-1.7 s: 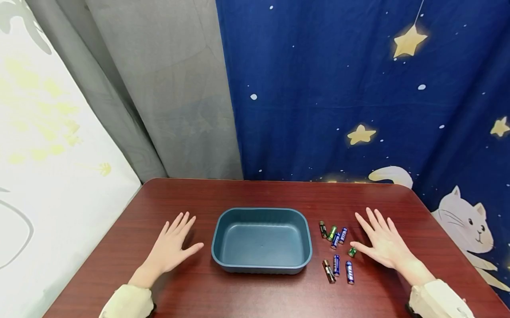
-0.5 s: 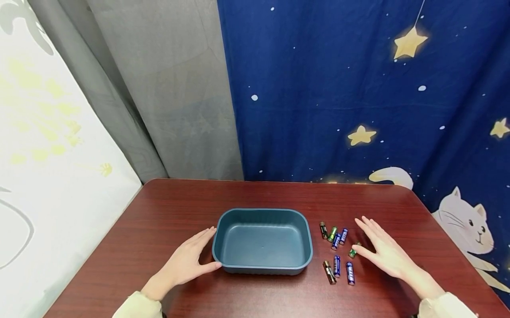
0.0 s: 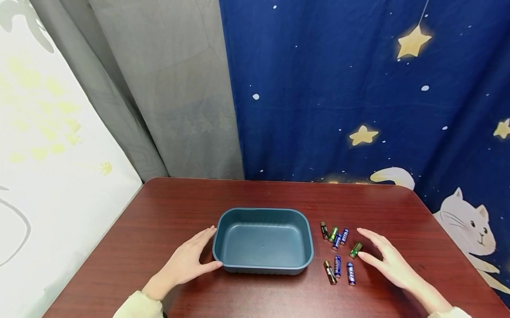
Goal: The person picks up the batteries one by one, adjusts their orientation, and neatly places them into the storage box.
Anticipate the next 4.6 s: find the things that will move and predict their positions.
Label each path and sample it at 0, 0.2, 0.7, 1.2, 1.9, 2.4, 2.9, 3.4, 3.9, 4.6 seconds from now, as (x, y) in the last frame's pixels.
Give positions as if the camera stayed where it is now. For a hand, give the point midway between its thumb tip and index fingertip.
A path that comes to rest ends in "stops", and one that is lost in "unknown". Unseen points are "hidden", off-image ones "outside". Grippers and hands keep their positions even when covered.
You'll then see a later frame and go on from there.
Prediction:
blue battery: (351, 274) (351, 274) (351, 274) (351, 274) (347, 263) (329, 240) (297, 225) (266, 227) (247, 228) (236, 235)
right hand: (354, 243) (353, 248) (349, 270) (345, 278) (340, 267) (324, 242) (292, 228) (260, 229) (241, 231) (230, 237)

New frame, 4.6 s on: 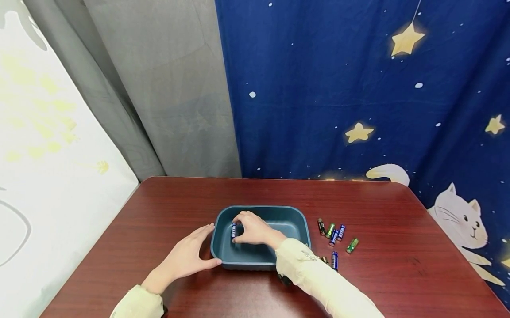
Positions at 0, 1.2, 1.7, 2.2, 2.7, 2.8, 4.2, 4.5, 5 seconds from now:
green battery: (352, 246) (352, 246) (352, 246) (352, 246) hidden hidden (353, 243) (353, 243) (344, 229)
right hand: (227, 234) (219, 240) (234, 235) (265, 234) (302, 229) (307, 229) (348, 249) (348, 248) (340, 233)

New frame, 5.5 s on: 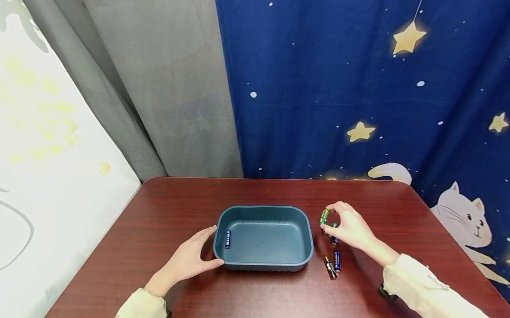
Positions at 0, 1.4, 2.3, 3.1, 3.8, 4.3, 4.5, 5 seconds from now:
green battery: (324, 217) (245, 221) (233, 231) (233, 238) stops
right hand: (321, 221) (239, 224) (227, 235) (227, 238) (243, 231) (287, 225) (312, 231) (333, 263)

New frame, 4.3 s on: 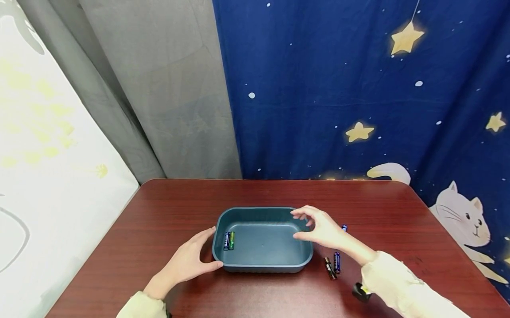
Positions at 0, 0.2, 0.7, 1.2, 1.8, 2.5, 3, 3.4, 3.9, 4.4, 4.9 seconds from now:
blue battery: (337, 261) (337, 261) (337, 261) (337, 261) (327, 239) (287, 223) (260, 225) (246, 229) (239, 237) (236, 241) (237, 241)
right hand: (286, 226) (312, 231) (333, 263) (334, 263) (322, 241) (282, 225) (255, 226) (241, 230) (233, 240) stops

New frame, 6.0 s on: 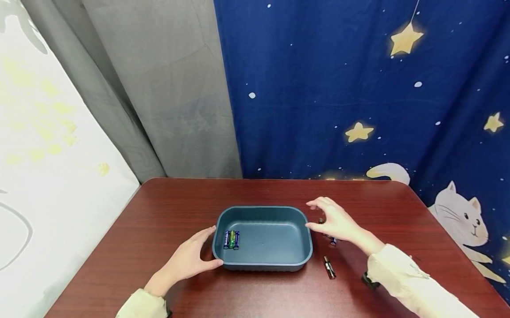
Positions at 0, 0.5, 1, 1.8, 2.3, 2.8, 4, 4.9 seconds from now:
blue battery: (342, 232) (342, 232) (342, 232) (343, 232) (342, 224) (318, 218) (257, 229) (243, 238)
right hand: (302, 215) (334, 218) (340, 232) (341, 235) (338, 228) (315, 221) (252, 232) (238, 239)

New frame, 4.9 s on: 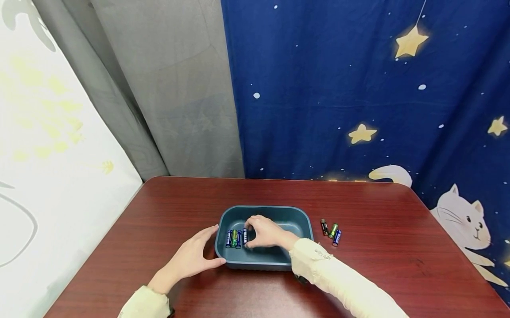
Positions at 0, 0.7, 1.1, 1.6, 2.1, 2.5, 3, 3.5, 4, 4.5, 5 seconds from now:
black and gold battery: (331, 268) (331, 268) (331, 268) (331, 268) (331, 268) (331, 268) (331, 268) (330, 267) (330, 251) (314, 228) (288, 219)
right hand: (240, 238) (237, 239) (243, 232) (263, 229) (301, 221) (325, 241) (326, 265) (325, 269) (325, 254) (308, 231) (282, 222)

